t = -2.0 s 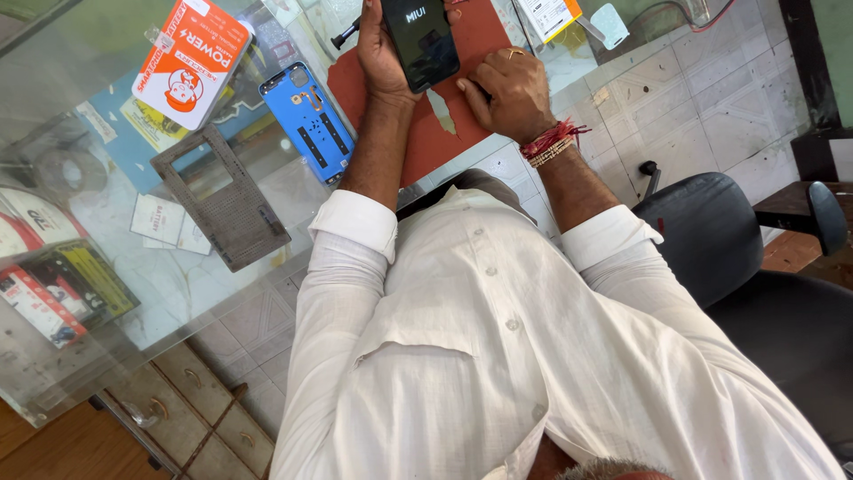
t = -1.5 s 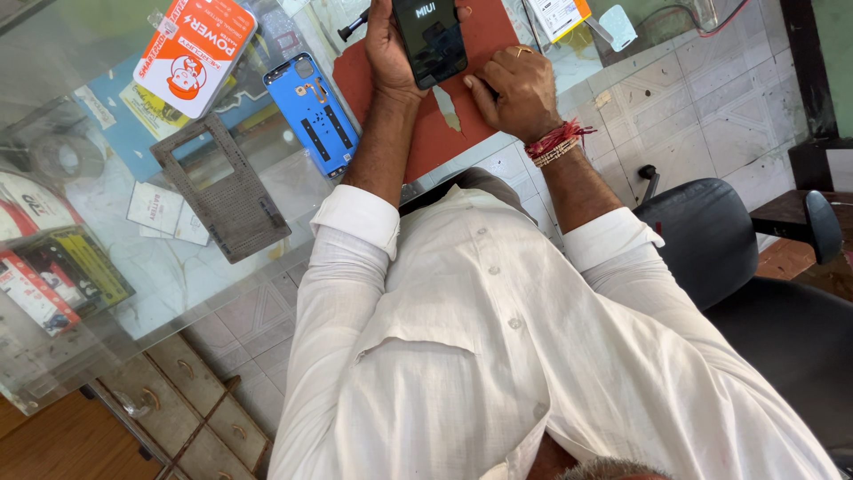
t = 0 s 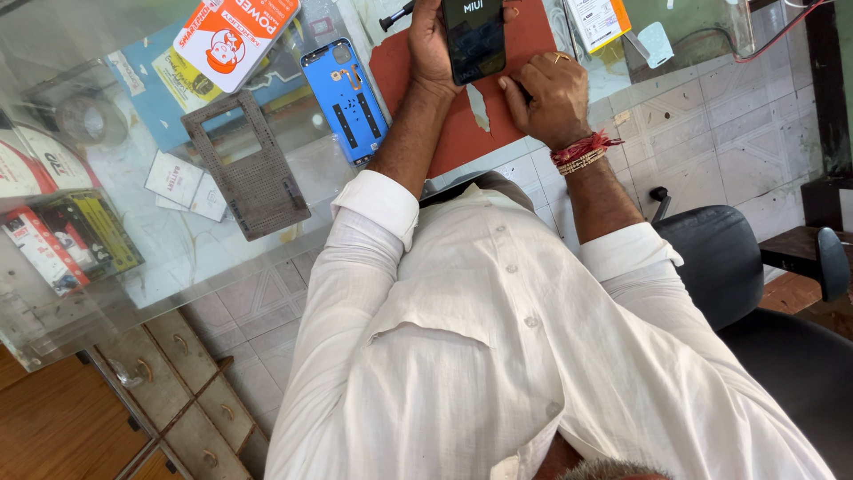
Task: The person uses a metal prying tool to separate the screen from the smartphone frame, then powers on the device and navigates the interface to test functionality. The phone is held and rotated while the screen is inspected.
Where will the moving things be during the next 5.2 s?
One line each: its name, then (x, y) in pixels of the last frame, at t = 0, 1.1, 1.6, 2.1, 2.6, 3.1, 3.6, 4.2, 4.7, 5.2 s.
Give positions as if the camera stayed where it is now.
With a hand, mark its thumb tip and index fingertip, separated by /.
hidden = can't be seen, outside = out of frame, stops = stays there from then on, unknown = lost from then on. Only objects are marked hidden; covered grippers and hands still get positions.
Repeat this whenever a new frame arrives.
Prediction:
right hand: (502, 77)/(517, 84) (502, 78)/(517, 85) (502, 78)/(519, 85) (502, 78)/(518, 86) (503, 77)/(512, 78) (521, 77)/(517, 71) (518, 80)/(516, 77) (515, 79)/(514, 77) (509, 82)/(509, 80) (502, 85)/(509, 81)

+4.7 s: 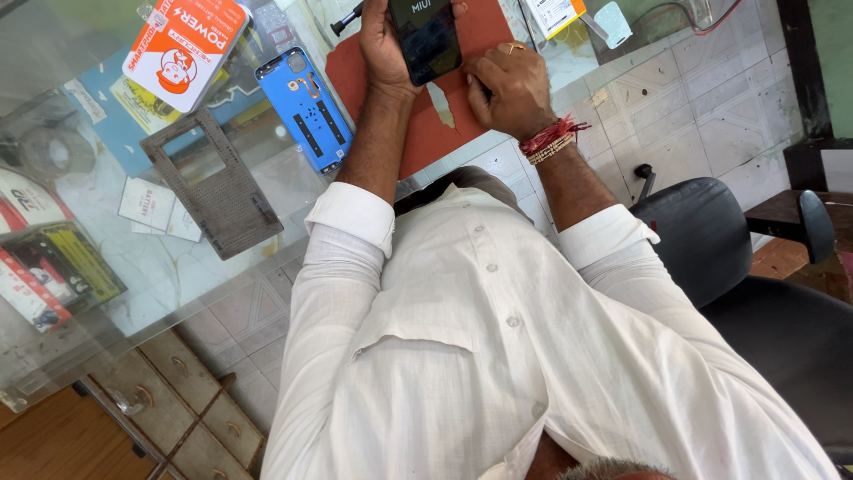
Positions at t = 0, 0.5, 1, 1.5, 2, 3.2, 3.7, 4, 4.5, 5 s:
black smartphone: (425, 25) (425, 27) (427, 28) (426, 27) (427, 27) (430, 26) (414, 15) (398, 10) (377, 2) (375, 5)
white and orange phone battery: (554, 11) (554, 11) (554, 11) (554, 11) (554, 11) (554, 11) (554, 11) (554, 11) outside outside
right hand: (470, 74)/(470, 73) (463, 78)/(470, 73) (463, 75)/(469, 72) (465, 76)/(471, 75) (465, 75)/(472, 75) (469, 74)/(474, 74) (464, 80)/(467, 78) (536, 11)/(542, 8) (539, 4)/outside outside

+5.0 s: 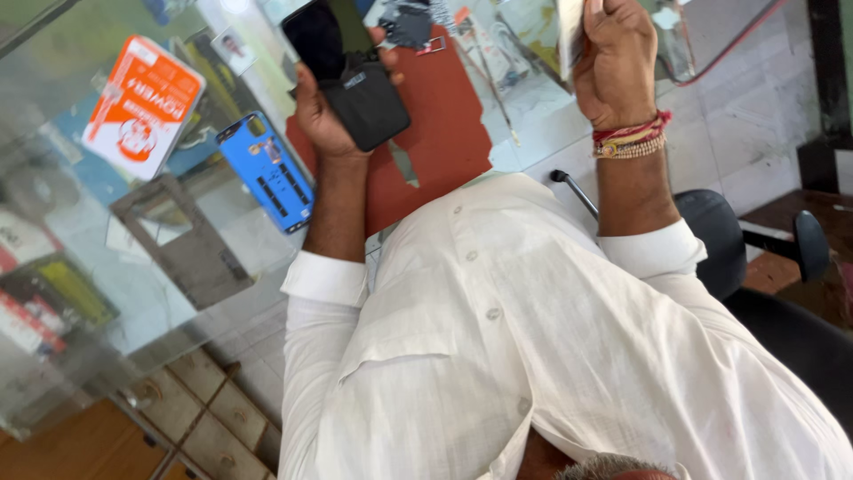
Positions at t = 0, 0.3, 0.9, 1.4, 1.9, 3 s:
white and orange phone battery: (570, 32) (632, 12) (575, 13) (567, 25) stops
left hand: (295, 70)/(348, 23) (295, 69)/(346, 20) (290, 75)/(343, 28) (299, 76)/(346, 31) (303, 86)/(349, 39) (302, 86)/(351, 38)
right hand: (585, 3)/(573, 22) outside/(604, 6) outside (589, 22)/(596, 5) (587, 18)/(597, 7) (586, 8)/(592, 1)

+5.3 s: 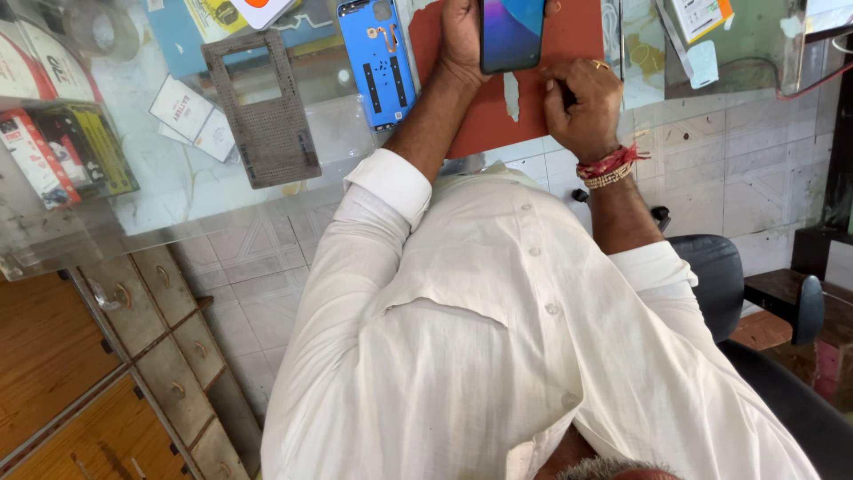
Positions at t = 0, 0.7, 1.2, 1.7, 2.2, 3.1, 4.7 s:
black smartphone: (512, 24) outside (512, 21) (520, 14) (509, 21) outside (511, 13)
right hand: (555, 79)/(549, 78) (557, 86)/(554, 87) (529, 109)/(557, 52) (562, 48)/outside (564, 69)/outside (566, 64)/outside outside/(681, 4)

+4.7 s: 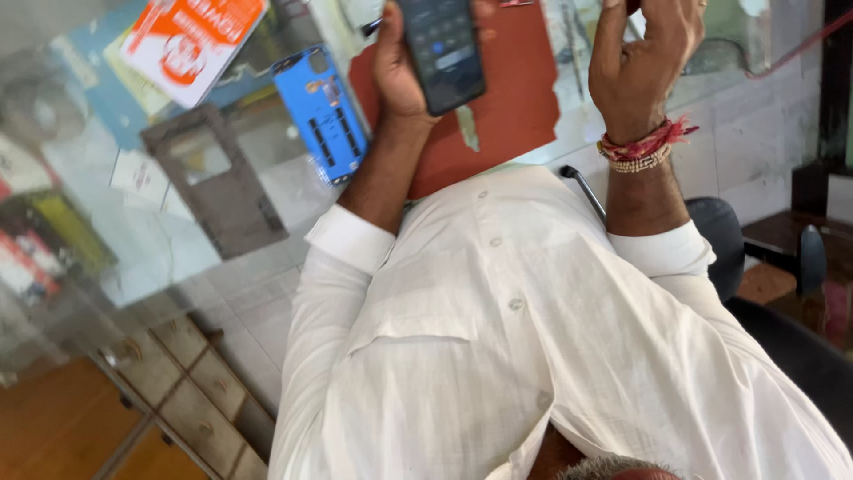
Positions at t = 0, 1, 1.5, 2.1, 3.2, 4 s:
black smartphone: (443, 43) (441, 30) (441, 33) (444, 47) (427, 21) (435, 21)
thin metal prying tool: (570, 39) (570, 39) (570, 39) (566, 24) (596, 72) (484, 40)
right hand: outside/(613, 6) (608, 38)/(615, 35) (595, 37)/(603, 39) (584, 48)/(586, 49) (562, 40)/(584, 48) (471, 19)/(479, 16)

